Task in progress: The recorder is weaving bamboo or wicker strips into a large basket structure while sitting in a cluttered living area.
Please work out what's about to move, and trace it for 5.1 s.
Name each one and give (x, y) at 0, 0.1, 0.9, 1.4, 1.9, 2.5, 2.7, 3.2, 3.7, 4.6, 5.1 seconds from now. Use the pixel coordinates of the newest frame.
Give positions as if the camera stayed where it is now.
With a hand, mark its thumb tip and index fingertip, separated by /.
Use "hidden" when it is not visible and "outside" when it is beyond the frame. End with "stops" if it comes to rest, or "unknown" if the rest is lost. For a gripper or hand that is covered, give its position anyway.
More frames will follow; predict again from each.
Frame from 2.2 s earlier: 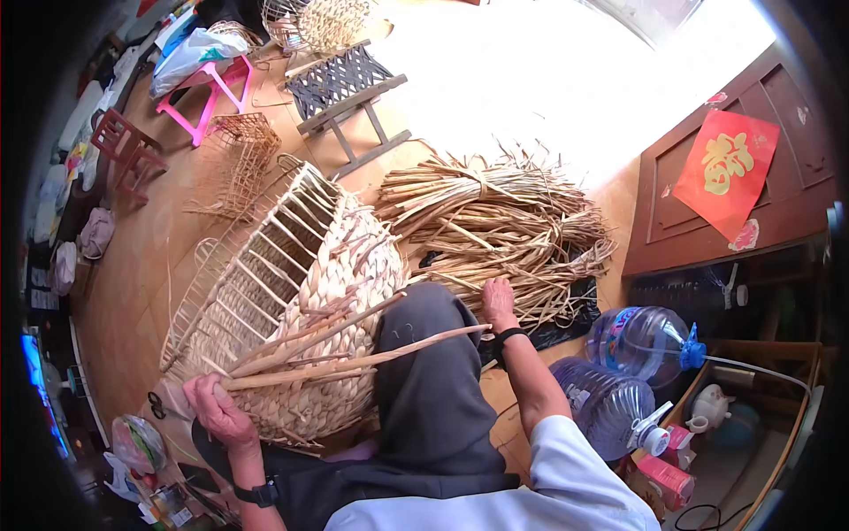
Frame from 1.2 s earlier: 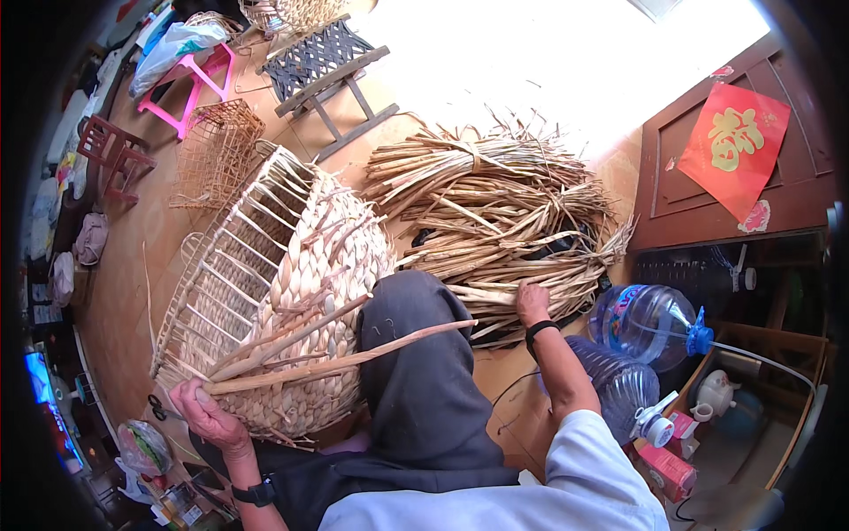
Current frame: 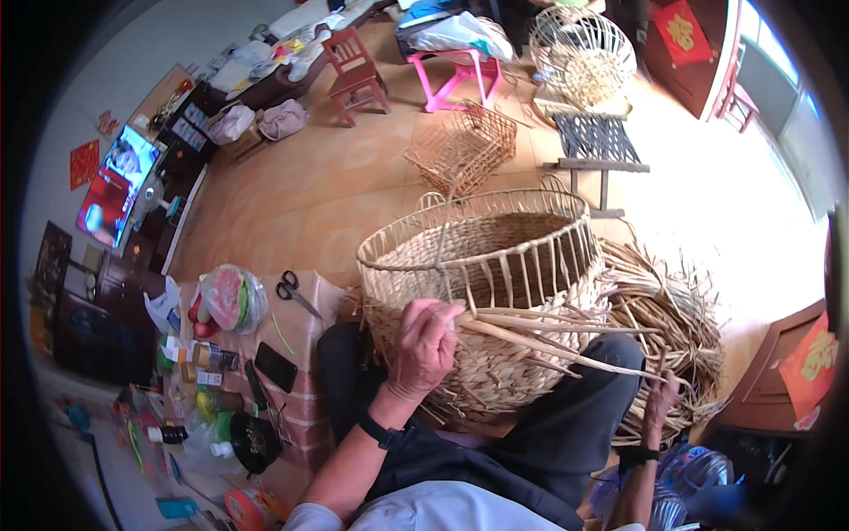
large woven straw basket: (480, 299) (474, 304) (454, 297) (458, 297) (455, 301) (459, 309) (462, 310) (464, 310) (458, 315) (453, 303) (461, 295)
bunch of straw weaving strands: (537, 335) (537, 332) (535, 321) (552, 307) (566, 319) (527, 323) (521, 327) (530, 326) (527, 324) (536, 304) (553, 301)
single dried straw strand: (662, 365) (686, 356) (627, 337) hidden hidden (635, 322) (638, 347) (595, 318) (603, 314) hidden hidden
left hand: (450, 318)/(456, 306) (451, 322)/(461, 310) (490, 290)/(484, 290) (491, 305)/(483, 267) (479, 310)/(479, 286) (475, 318)/(474, 312) (472, 313)/(474, 293) (470, 313)/(483, 302) (474, 316)/(493, 302) (508, 332)/(493, 284) (524, 346)/(505, 305)
right hand: (659, 376)/(659, 381) (680, 366)/(678, 369) (535, 288)/(538, 281) (518, 291)/(528, 289) (507, 304)/(512, 296) (553, 318)/(556, 309) (554, 335)/(553, 329) (533, 351)/(540, 338) (551, 362)/(548, 357) (535, 250)/(532, 250) (514, 292)/(514, 283)

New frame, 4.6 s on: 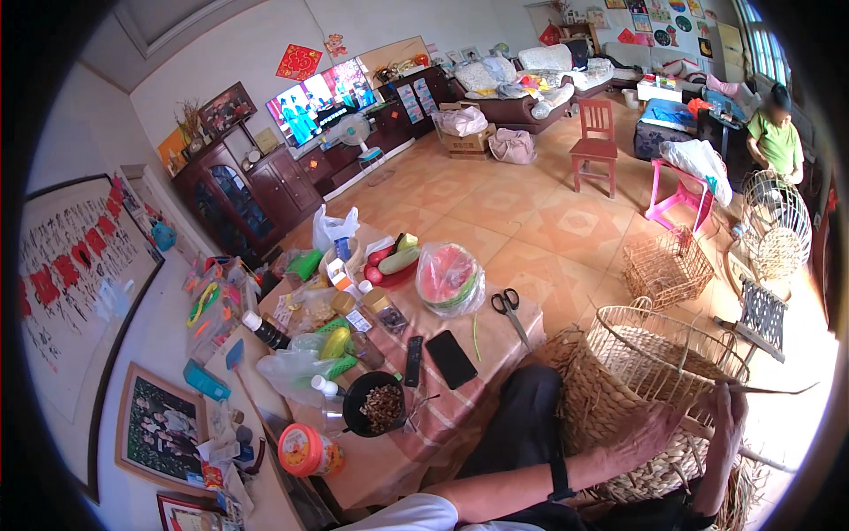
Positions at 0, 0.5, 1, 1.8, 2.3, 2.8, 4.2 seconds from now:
large woven straw basket: (653, 396) (654, 393) (654, 396) (653, 392) (657, 395) (657, 399) (684, 415)
bunch of straw weaving strands: (703, 422) (708, 426) (690, 436) (690, 435) (694, 449) (690, 453) (670, 457)
left hand: (668, 436)/(686, 395) (666, 452)/(674, 416) (669, 440)/(677, 410) (667, 440)/(682, 405) (666, 442)/(685, 408) (671, 424)/(681, 401) (653, 395)/(654, 388)
right hand: (727, 384)/(722, 383) (692, 408)/(697, 401) (698, 420)/(705, 401) (693, 449)/(701, 450) (737, 442)/(740, 426) (732, 478)/(726, 472) outside

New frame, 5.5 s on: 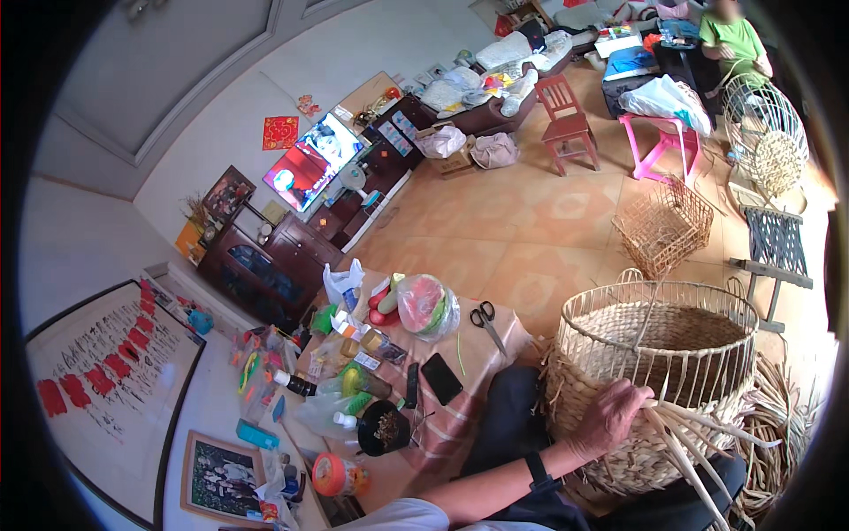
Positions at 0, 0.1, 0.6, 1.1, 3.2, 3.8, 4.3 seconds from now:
large woven straw basket: (653, 374) (650, 376) (634, 379) (623, 393) (636, 381) stops
bunch of straw weaving strands: (690, 438) (690, 439) (696, 433) (679, 440) (688, 417) (685, 429) (668, 437)
left hand: (636, 403)/(648, 391) (638, 404)/(650, 392) (649, 405)/(656, 392) (614, 385)/(633, 370) (663, 395)/(664, 388) (667, 396)/(663, 391) (651, 413)/(652, 395)
right hand: (727, 485)/(726, 487) (730, 484)/(729, 486) (758, 476)/(757, 475) unknown

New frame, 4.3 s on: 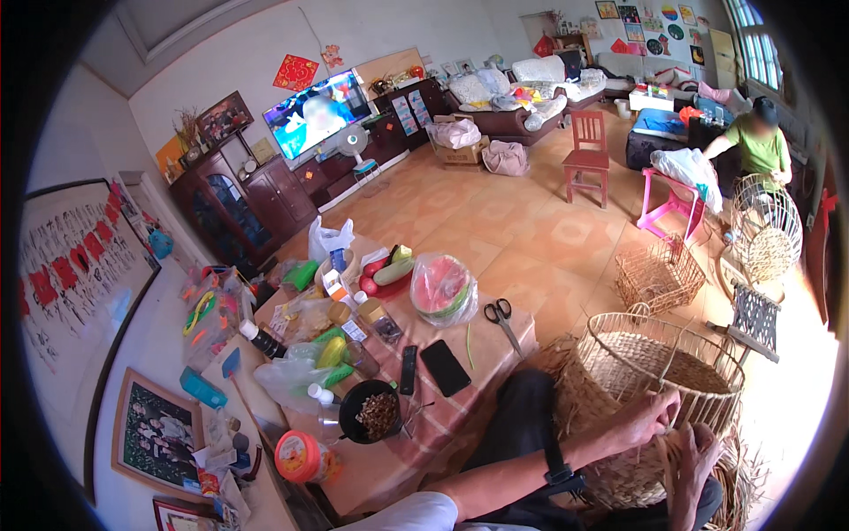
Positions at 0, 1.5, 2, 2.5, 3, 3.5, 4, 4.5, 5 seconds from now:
bunch of straw weaving strands: (671, 449) (660, 431) (657, 445) (660, 439) (658, 436) (647, 441) (650, 439) (648, 437) (643, 444)
left hand: (662, 426)/(668, 411) (637, 407)/(639, 394) (638, 408)/(643, 399) (633, 411)/(649, 404) (632, 414)/(649, 405) (632, 411)/(644, 405) (630, 412)/(642, 404) (632, 414)/(639, 407) (621, 430)/(640, 412)
right hand: (686, 428)/(687, 447) (712, 417)/(717, 416) (692, 479)/(695, 462) (704, 460)/(714, 442) (632, 460)/(651, 437) (614, 487)/(627, 471) (626, 472)/(644, 455) (630, 461)/(654, 441) (635, 480)/(639, 458)

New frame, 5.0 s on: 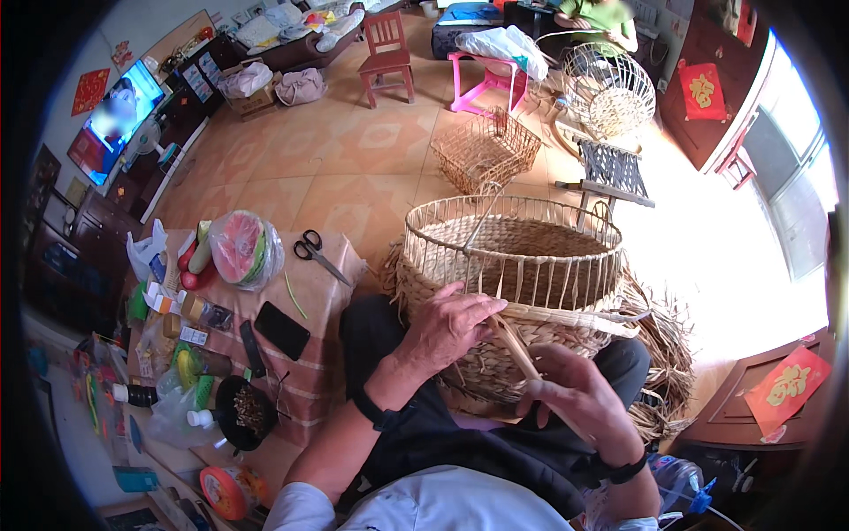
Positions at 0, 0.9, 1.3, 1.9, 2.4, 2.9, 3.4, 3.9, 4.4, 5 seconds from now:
bunch of straw weaving strands: (524, 339) (565, 290) (556, 273) (525, 258) (518, 258) (507, 270) (517, 286) (533, 309) (530, 295) (542, 307)
left hand: (490, 328)/(503, 302) (503, 304)/(501, 294) (502, 306)/(503, 291) (516, 317)/(509, 280) (530, 321)/(518, 300) (512, 317)/(516, 298) (514, 304)/(513, 296) (521, 300)/(514, 303) (515, 296)/(511, 299) (515, 307)/(508, 305)
right hand: (534, 385)/(527, 355) (599, 362)/(593, 338) (534, 277)/(538, 271) (519, 264)/(524, 258) (530, 286)/(535, 286) (529, 288)/(525, 262) (529, 309)/(538, 267) (545, 326)/(554, 317) (588, 270)/(594, 256) (568, 323)/(571, 308)

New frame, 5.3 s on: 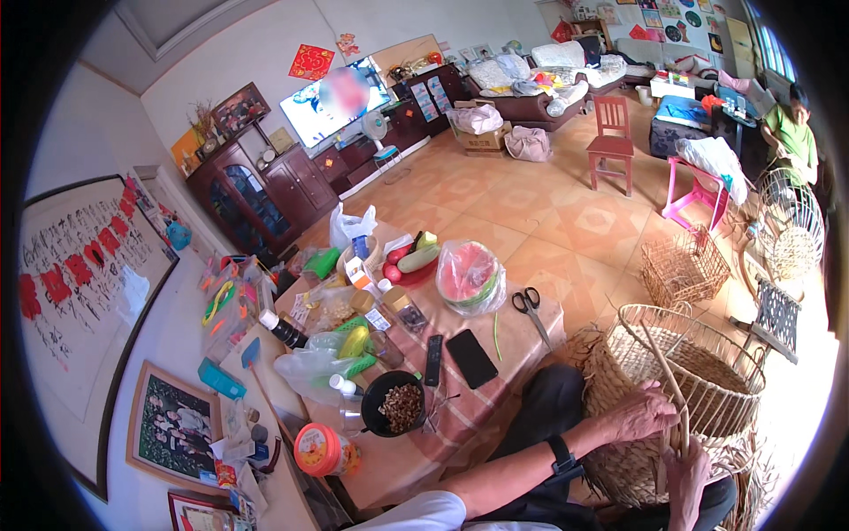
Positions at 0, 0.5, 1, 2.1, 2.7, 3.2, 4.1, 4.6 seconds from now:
bunch of straw weaving strands: (679, 427) (676, 444) (689, 458) (693, 462) (712, 434) (711, 436) (703, 412) (710, 397)
left hand: (676, 422)/(664, 419) (653, 386)/(670, 380) (662, 415)/(681, 410) (660, 438)/(679, 422) (664, 427)/(675, 416) (676, 421)/(675, 414) (664, 438)/(681, 409) (669, 431)/(674, 413)
right hand: (680, 449)/(690, 447) (682, 469)/(675, 479) (746, 494)/(739, 488) (661, 486)/(666, 479) (750, 439)/(731, 427) (771, 464)/(776, 454) (710, 389)/(712, 380) (702, 397)/(706, 392)

